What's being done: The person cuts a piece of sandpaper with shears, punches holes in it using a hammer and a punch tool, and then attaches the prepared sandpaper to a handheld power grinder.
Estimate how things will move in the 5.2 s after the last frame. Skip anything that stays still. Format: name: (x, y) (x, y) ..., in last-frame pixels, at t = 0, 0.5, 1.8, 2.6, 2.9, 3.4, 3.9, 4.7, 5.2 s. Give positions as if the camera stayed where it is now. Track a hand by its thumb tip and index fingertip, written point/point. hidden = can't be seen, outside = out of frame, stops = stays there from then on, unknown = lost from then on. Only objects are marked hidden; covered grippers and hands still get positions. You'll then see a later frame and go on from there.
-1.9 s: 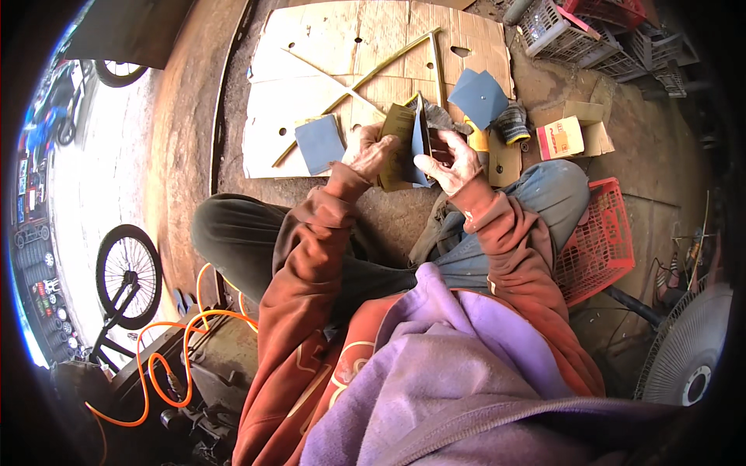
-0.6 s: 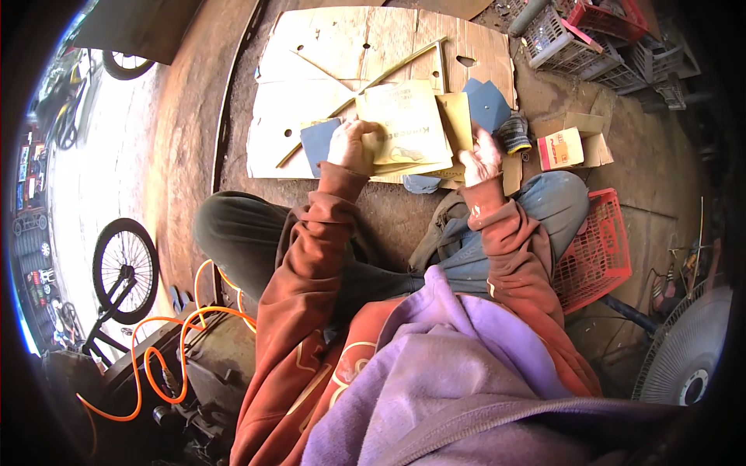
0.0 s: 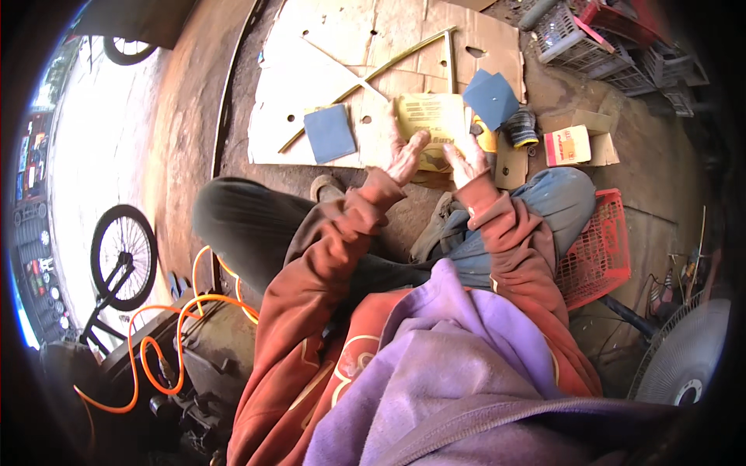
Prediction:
stack of sandpaper sheets: (431, 134) (448, 132) (434, 129) (443, 130) (431, 135) (430, 126) (423, 116) (427, 133) (404, 129)
left hand: (424, 131)/(402, 101) (337, 131)/(313, 129) (390, 126)/(386, 124) (323, 128)/(309, 136) (320, 138)/(307, 141) (411, 125)/(404, 121) (426, 121)/(423, 124) (337, 125)/(322, 131) (404, 132)/(402, 124)
right hand: (449, 139)/(449, 126) (462, 135)/(460, 121) (460, 131)/(454, 124) (455, 134)/(452, 123) (441, 143)/(441, 131) (444, 138)/(446, 133) (428, 143)/(431, 128) (438, 146)/(439, 141) (409, 190)/(429, 145)

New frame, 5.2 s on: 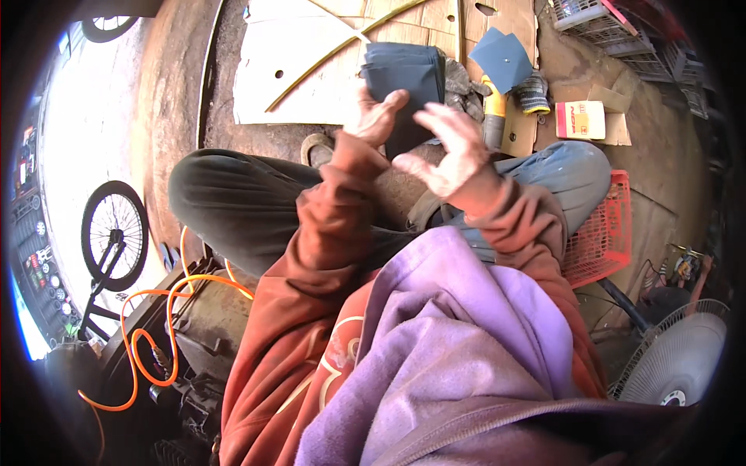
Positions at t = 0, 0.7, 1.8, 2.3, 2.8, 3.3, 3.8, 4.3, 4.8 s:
stack of sandpaper sheets: (404, 87) (431, 215) (409, 210) (420, 202) (415, 255) (418, 190) (419, 187) (430, 210) (445, 186)
yellow-backed sandpaper sheet: hidden hidden (452, 196) (541, 157) (424, 197) (539, 134) hidden hidden hidden
left hand: (405, 91)/(403, 82) (414, 178)/(412, 173) (396, 155)/(406, 156) (404, 152)/(390, 148) (388, 147)/(384, 142) (402, 163)/(385, 128) (400, 152)/(391, 135) (422, 178)/(418, 167) (433, 169)/(433, 156)
right hand: (409, 156)/(433, 107) (458, 203)/(456, 161) (458, 194)/(453, 165) (582, 177)/(591, 152) (456, 190)/(459, 183) (546, 170)/(552, 150) (485, 203)/(482, 169) (450, 201)/(471, 157) (468, 152)/(481, 142)

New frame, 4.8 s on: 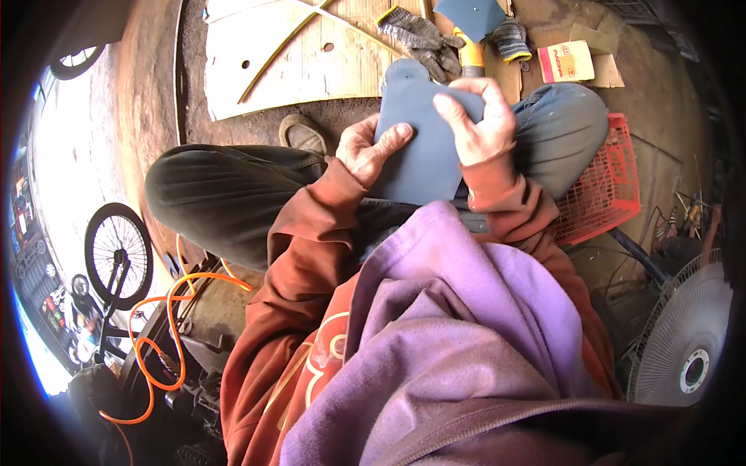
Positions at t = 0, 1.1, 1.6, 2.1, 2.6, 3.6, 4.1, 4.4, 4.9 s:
stack of sandpaper sheets: (422, 142) (403, 112) (408, 121) (403, 117) (405, 92) (406, 66) (377, 127) (366, 127) hidden
left hand: (406, 125)/(406, 113) (366, 117)/(365, 98) (400, 126)/(392, 106) (380, 84)/(364, 58) outside (373, 77)/(356, 72) (359, 131)/(341, 132) (357, 131)/(335, 131) (334, 118)/(312, 118)
right hand: (440, 101)/(454, 89) (444, 94)/(451, 69) (443, 110)/(455, 60) (438, 86)/(440, 54) unknown

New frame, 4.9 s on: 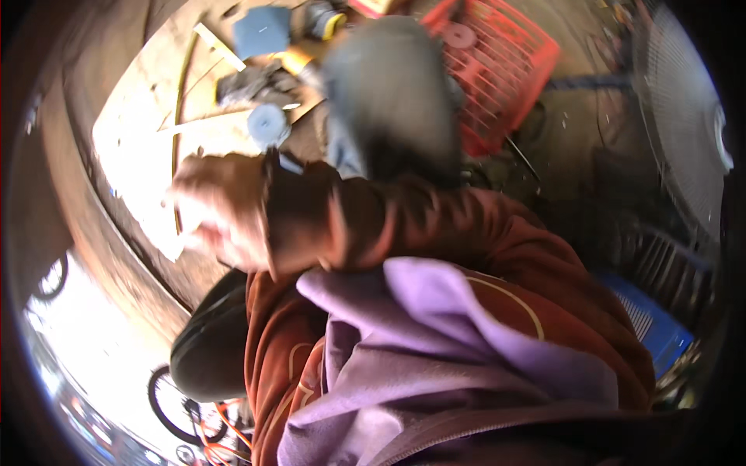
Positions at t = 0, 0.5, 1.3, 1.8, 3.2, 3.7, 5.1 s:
metal-handled hammer: hidden hidden hidden (549, 151) (452, 1) outside outside
left hand: (250, 197)/(237, 210) (144, 181)/(130, 180) (145, 326)/(136, 325) (212, 199)/(192, 186) (166, 251)/(149, 241) (229, 293)/(229, 294) (258, 303)/(256, 301)
right hand: (200, 235)/(183, 208) (442, 148)/(442, 125) (535, 94)/(536, 96) (542, 142)/(542, 146) outside outside outside

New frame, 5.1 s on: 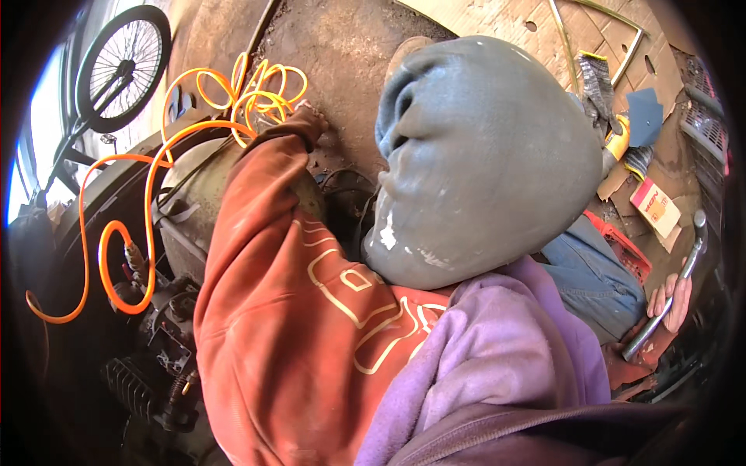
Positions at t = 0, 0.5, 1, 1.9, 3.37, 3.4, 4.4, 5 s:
metal-handled hammer: (676, 289) (692, 246) (684, 261) (660, 286) (559, 162) (555, 156) (558, 159) (549, 163)
metal punch tool: hidden hidden hidden hidden (533, 104) (532, 106) (535, 128) (525, 135)
left hand: (317, 97)/(315, 91) (329, 86)/(329, 80) unknown
right hand: (695, 279)/(695, 265) (681, 234)/(683, 223) (668, 217)/(671, 200) (666, 247)/(669, 228) (555, 122)/(555, 116) (549, 119)/(549, 113) (553, 132)/(552, 136) (540, 136)/(541, 142)

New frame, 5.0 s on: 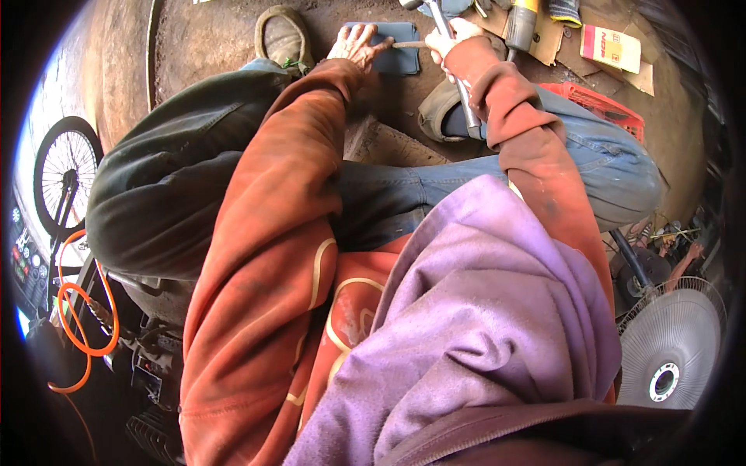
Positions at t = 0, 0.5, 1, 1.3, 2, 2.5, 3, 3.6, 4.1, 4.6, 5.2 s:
metal-handled hammer: (452, 58) (442, 57) (444, 54) (438, 53) (433, 54) (424, 59) (442, 46) (418, 42) (415, 40) (411, 42) (459, 49)
metal punch tool: (409, 44) (406, 49) (409, 50) (408, 50) (402, 47) (394, 43) (375, 33) (381, 37) (379, 35) (374, 36) (375, 45)
left hand: (375, 67)/(392, 37) (395, 65)/(350, 27) (418, 61)/(354, 35) (383, 73)/(388, 14) (379, 70)/(391, 14) (385, 64)/(382, 17) (377, 27)/(365, 29) (385, 28)/(373, 30) (382, 32)/(370, 32) (380, 32)/(369, 34) (388, 49)/(385, 45)
right hand: (425, 37)/(431, 43) (419, 39)/(422, 50) (419, 45)/(426, 49) (418, 40)/(424, 52) (407, 41)/(414, 48) (398, 37)/(400, 38) (420, 38)/(422, 30) (408, 51)/(412, 39) (409, 54)/(414, 42) (413, 54)/(417, 42) (439, 55)/(443, 50)

